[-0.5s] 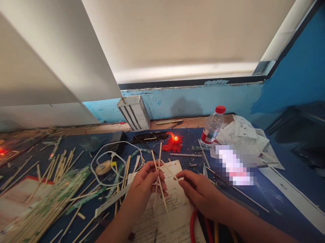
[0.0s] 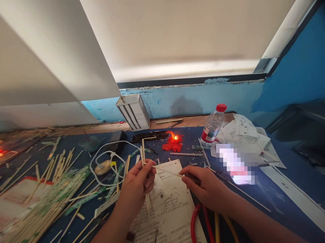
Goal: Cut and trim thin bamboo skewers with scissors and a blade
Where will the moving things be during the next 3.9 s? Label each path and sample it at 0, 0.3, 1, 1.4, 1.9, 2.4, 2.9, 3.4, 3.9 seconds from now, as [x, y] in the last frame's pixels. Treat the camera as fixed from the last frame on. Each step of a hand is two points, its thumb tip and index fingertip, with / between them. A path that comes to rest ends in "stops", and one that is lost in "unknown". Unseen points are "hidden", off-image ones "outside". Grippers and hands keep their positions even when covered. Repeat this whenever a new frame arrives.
bunch of thin bamboo skewers: [145, 178] [147, 180] [149, 182] [150, 182] [151, 182] [153, 182] [156, 181] [162, 176] [167, 188]
single thin bamboo skewer: [170, 173] [179, 157] [181, 155] [181, 155] [181, 152] [181, 153] [182, 154] [167, 167] [173, 177]
left hand: [156, 161]/[154, 166] [157, 162]/[153, 156] [160, 163]/[157, 160] [160, 163]/[157, 160] [158, 164]/[157, 161] [160, 165]/[158, 163] [160, 166]/[159, 164] [163, 165]/[159, 168] [171, 170]/[171, 169]
right hand: [183, 179]/[179, 181] [191, 163]/[183, 161] [193, 160]/[184, 156] [192, 162]/[182, 156] [194, 159]/[186, 154] [187, 161]/[185, 156] [186, 161]/[184, 157] [176, 187]/[178, 195] [176, 206]/[177, 208]

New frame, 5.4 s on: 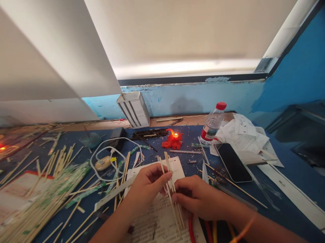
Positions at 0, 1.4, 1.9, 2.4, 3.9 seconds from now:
bunch of thin bamboo skewers: [171, 190] [166, 185] [165, 184] [166, 183] [169, 188]
left hand: [175, 173]/[172, 177] [169, 171]/[169, 167] [172, 170]/[173, 173] [174, 172]/[172, 179] [178, 177]/[177, 186]
right hand: [175, 200]/[184, 206] [171, 218]/[180, 222] [165, 228]/[171, 226] [171, 219]/[181, 217] [209, 146]/[219, 137]

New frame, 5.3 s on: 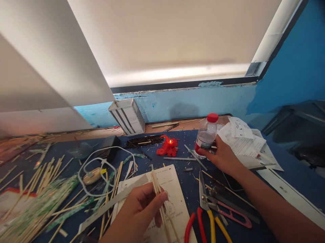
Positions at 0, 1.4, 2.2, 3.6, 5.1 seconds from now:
bunch of thin bamboo skewers: [162, 206] [169, 195] [170, 195] [167, 191] [171, 196]
scissors with red and yellow handles: [205, 210] [205, 210] [205, 210] [205, 210] [191, 202]
left hand: [171, 192]/[170, 204] [175, 184]/[174, 191] [176, 183]/[175, 191] [172, 179]/[172, 189] [176, 189]/[176, 191]
right hand: [199, 150]/[204, 139] [172, 213]/[170, 218] [174, 219]/[175, 221] [175, 220]/[180, 223] [194, 222]/[202, 225]

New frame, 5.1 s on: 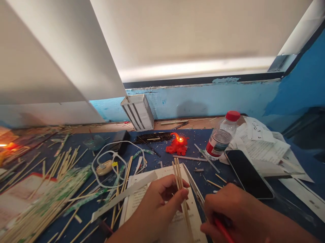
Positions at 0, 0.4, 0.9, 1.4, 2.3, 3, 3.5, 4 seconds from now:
bunch of thin bamboo skewers: [183, 197] [178, 196] [167, 183] [169, 189] [166, 183] [176, 192] [180, 194] [180, 193]
scissors with red and yellow handles: [206, 206] [198, 196] [200, 201] [188, 209] [192, 216] stops
left hand: [189, 190]/[189, 191] [183, 180]/[187, 189] [170, 166]/[174, 176] [168, 168]/[175, 170] [165, 163]/[171, 166] [176, 176]/[183, 182] [178, 179]/[181, 184] [179, 175]/[178, 177]
right hand: [207, 228]/[218, 232] [198, 208]/[201, 209] [200, 206]/[202, 208] [202, 242]/outside [201, 185]/[197, 195] [181, 234]/[179, 238] [186, 241]/[175, 241] [189, 209]/[199, 230]

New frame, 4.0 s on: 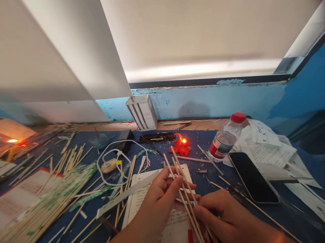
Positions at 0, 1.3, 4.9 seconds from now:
bunch of thin bamboo skewers: [185, 193] [164, 186] [174, 184]
left hand: [184, 174]/[183, 176] [165, 177]/[174, 190] [176, 184]/[187, 188]
right hand: [193, 208]/[203, 230] [193, 232]/[180, 200] unknown

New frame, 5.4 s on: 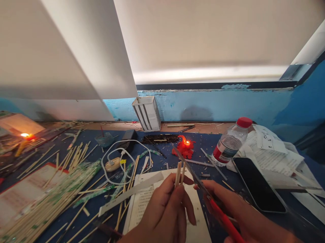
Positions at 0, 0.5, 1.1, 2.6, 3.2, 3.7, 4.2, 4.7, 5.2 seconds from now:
bunch of thin bamboo skewers: [179, 184] [180, 183] [175, 180] [175, 185] [176, 185] [171, 183] [171, 188] [173, 198] [169, 193]
scissors with red and yellow handles: hidden [211, 201] [206, 206] [206, 205] [206, 207] [209, 196] [206, 204] [207, 198] [214, 189]
left hand: [180, 184]/[190, 188] [181, 183]/[191, 190] [182, 178]/[186, 185] [187, 178]/[191, 190] [188, 180]/[192, 195] [177, 172]/[186, 183] [179, 171]/[179, 173] [182, 173]/[188, 194] [197, 187]/[190, 192]

